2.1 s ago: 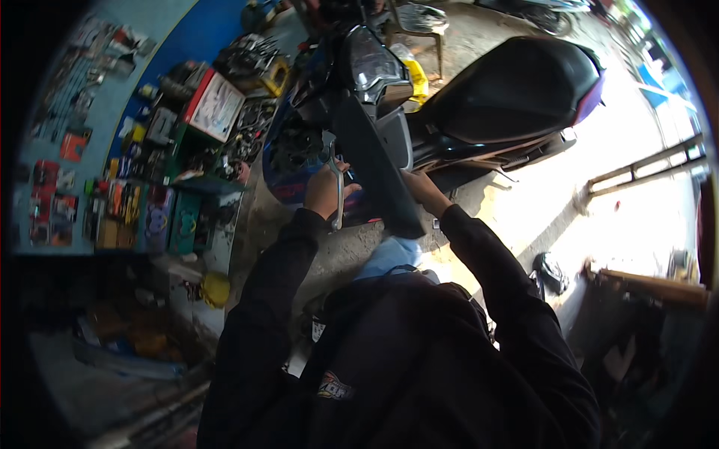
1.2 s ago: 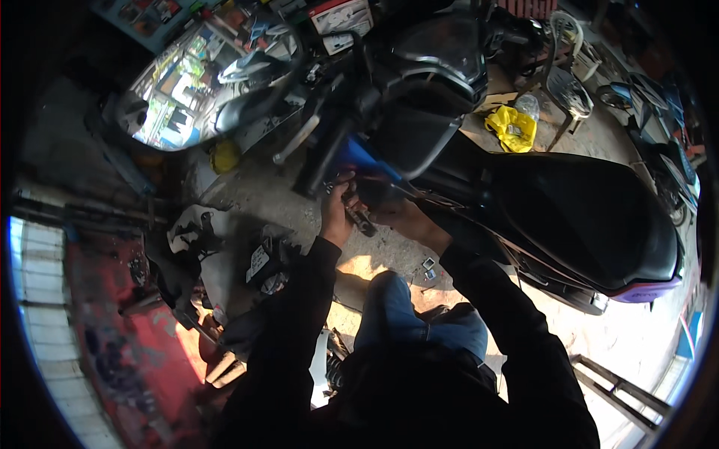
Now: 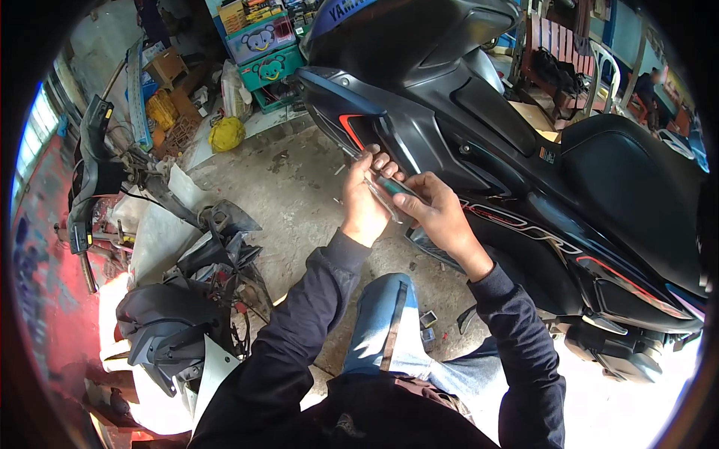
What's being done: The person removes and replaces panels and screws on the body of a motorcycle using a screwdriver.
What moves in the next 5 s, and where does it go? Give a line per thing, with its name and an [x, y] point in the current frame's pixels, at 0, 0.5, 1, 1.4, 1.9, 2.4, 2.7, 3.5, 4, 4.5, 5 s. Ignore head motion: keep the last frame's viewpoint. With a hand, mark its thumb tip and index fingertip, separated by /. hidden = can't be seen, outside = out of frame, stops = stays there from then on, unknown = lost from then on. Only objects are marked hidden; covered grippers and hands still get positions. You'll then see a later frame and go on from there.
green-handled screwdriver: [389, 186] [434, 201] [462, 244] [455, 240] [450, 229] [395, 202] [395, 158] [317, 86] [325, 83] [329, 85] [328, 76]
L-shaped metal hex key: [379, 196] [405, 192] [447, 228] [446, 227] [454, 232] [443, 184] [413, 115] [372, 78] [364, 72] [363, 69] [361, 75]
left hand: [366, 151]/[378, 150] [408, 185]/[428, 184] [438, 237]/[440, 236] [437, 225]/[441, 219] [451, 226]/[456, 223] [415, 173]/[421, 173] [428, 135]/[427, 140] [318, 97]/[336, 76] [320, 96]/[340, 78] [319, 96]/[341, 78] [331, 90]/[346, 73]
right hand: [400, 193]/[406, 189] [443, 204]/[433, 204] [465, 250]/[468, 244] [460, 249]/[463, 240] [468, 240]/[464, 232] [472, 171]/[461, 165] [419, 110]/[408, 95] [400, 78]/[402, 79] [376, 57]/[387, 66] [385, 66]/[386, 63] [386, 75]/[380, 70]

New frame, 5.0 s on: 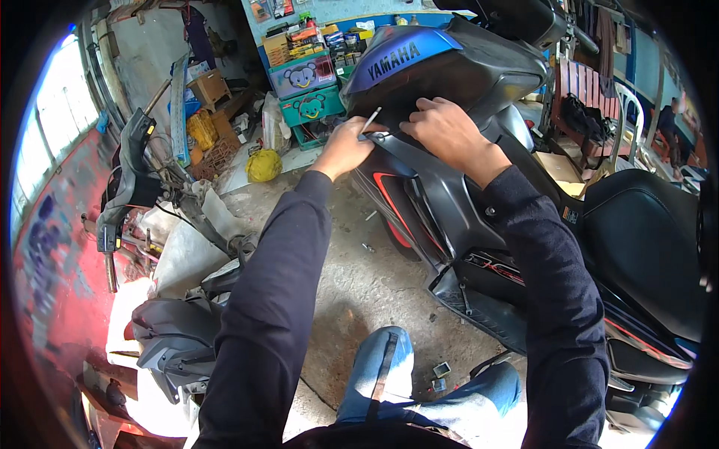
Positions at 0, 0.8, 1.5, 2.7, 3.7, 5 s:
green-handled screwdriver: [364, 128] [381, 123] [384, 114] hidden [382, 119] [365, 114]
L-shaped metal hex key: [395, 132] hidden hidden hidden [447, 181] [443, 173]
left hand: [367, 143]/[381, 127] [398, 137]/[389, 127] [388, 134]/[387, 123] [384, 127]/[383, 126] [383, 131]/[368, 119] [379, 117]/[369, 123]
right hand: [419, 134]/[414, 128] [402, 119]/[403, 114] [402, 137]/[406, 135] [402, 126]/[400, 126] [474, 183]/[477, 178] [462, 195]/[470, 189]

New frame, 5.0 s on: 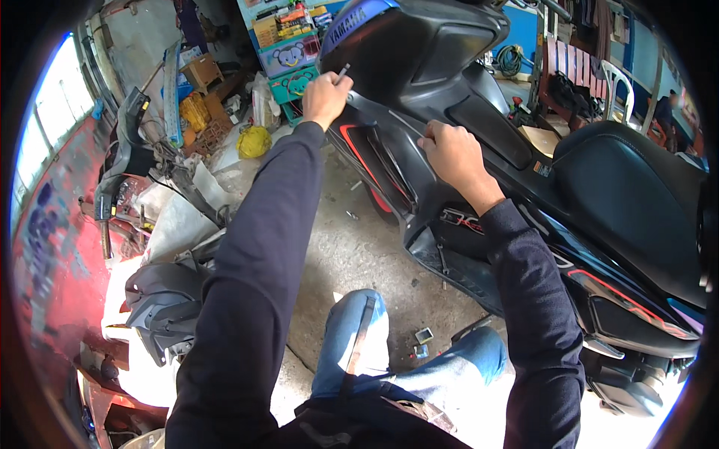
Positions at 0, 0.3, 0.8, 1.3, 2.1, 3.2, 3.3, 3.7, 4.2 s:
green-handled screwdriver: [338, 79] [385, 164] [432, 267] [427, 253] [421, 253] [417, 263] [415, 266] [413, 268] [409, 263]
L-shaped metal hex key: [407, 125] [432, 178] [458, 260] [448, 240] [446, 232] [441, 230] stops
left hand: [350, 80]/[342, 87] [422, 193]/[419, 210] [450, 249]/[448, 258] [447, 241]/[446, 238] [438, 240]/[439, 238] [429, 245]/[430, 259] [427, 243]/[431, 257] [425, 243]/[427, 254] [424, 244]/[421, 257]
right hand: [425, 144]/[434, 140] [445, 193]/[446, 198] [462, 271]/[464, 272] [443, 249]/[440, 248] [442, 236]/[439, 236] [439, 228]/[431, 231] [440, 229]/[431, 229] [435, 237]/[429, 232] [435, 256]/[423, 237]

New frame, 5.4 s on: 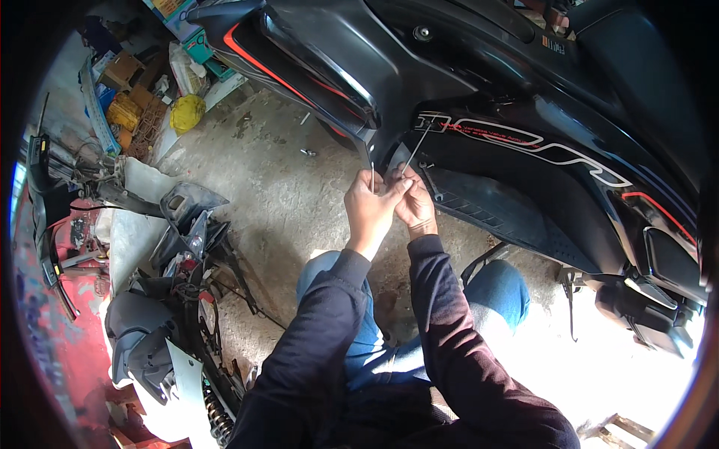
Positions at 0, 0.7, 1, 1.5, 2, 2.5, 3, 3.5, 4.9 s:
green-handled screwdriver: [373, 186] [388, 175] [387, 208] [405, 184] [420, 160] [417, 140] [417, 146] [416, 153] [378, 199]
L-shaped metal hex key: [416, 149] [411, 149] [412, 148] [440, 155] [447, 150] [448, 149] [443, 163] [455, 145] [412, 156]
left hand: [403, 181]/[382, 182] [407, 170]/[395, 159] [403, 180]/[402, 184] [414, 151]/[418, 149] [428, 128]/[429, 127] [428, 128]/[426, 130] [425, 126]/[422, 130] [426, 122]/[429, 128] [397, 181]/[394, 181]
right hand: [417, 184]/[398, 162] [410, 181]/[395, 168] [420, 161]/[415, 160] [463, 164]/[458, 157] [464, 165]/[461, 156] [461, 163]/[458, 157] [452, 169]/[452, 164] [476, 158]/[474, 155] [420, 136]/[410, 140]

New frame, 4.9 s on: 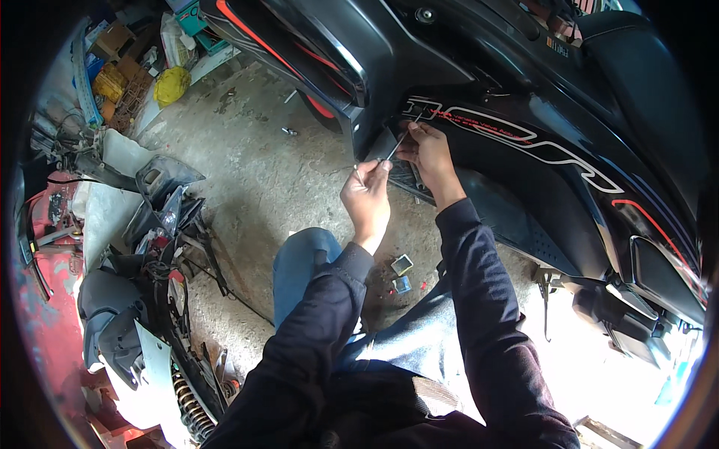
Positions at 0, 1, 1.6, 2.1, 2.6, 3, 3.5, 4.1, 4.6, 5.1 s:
green-handled screwdriver: [362, 182] [369, 177] [360, 187] [360, 178] [361, 180] [360, 187] [358, 185] [371, 195] [357, 196] [361, 205]
L-shaped metal hex key: [401, 141] [402, 142] [398, 138] [401, 135] [405, 139] [395, 146] [402, 136] [400, 142] [385, 164] [390, 171]
left hand: [383, 165]/[380, 164] [385, 157]/[387, 167] [379, 152]/[379, 154] [389, 153]/[386, 154] [392, 153]/[389, 154] [380, 141]/[384, 152] [389, 158]/[385, 163] [388, 156]/[386, 161] [379, 166]/[378, 171] [377, 177]/[382, 180]
right hand: [412, 123]/[400, 125] [414, 123]/[402, 120] [401, 121]/[402, 127] [404, 115]/[397, 120] [400, 120]/[401, 129] [408, 120]/[403, 124] [418, 114]/[409, 118] [422, 112]/[413, 114] [425, 115]/[413, 114] [421, 127]/[412, 130]

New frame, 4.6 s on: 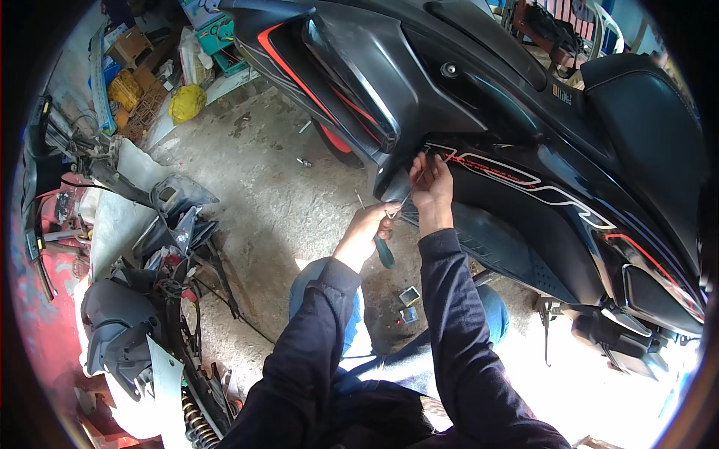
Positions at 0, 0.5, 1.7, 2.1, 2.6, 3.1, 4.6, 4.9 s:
green-handled screwdriver: [375, 232] [378, 241] [366, 138] [376, 139] [352, 149] [367, 137] [404, 89] [406, 88]
L-shaped metal hex key: [402, 203] [406, 209] [423, 105] [423, 103] [424, 98] [420, 101] [459, 99] [464, 94]
left hand: [398, 205]/[396, 209] [394, 215]/[398, 217] [413, 134]/[408, 134] [418, 131]/[405, 124] [410, 146]/[414, 102] [418, 151]/[407, 115] [442, 74]/[434, 76] [444, 65]/[439, 69]
right hand: [439, 156]/[429, 154] [436, 168]/[427, 170] [443, 84]/[431, 79] [442, 82]/[430, 77] [444, 80]/[432, 76] [439, 90]/[425, 87] [482, 118]/[478, 109] [493, 115]/[485, 105]

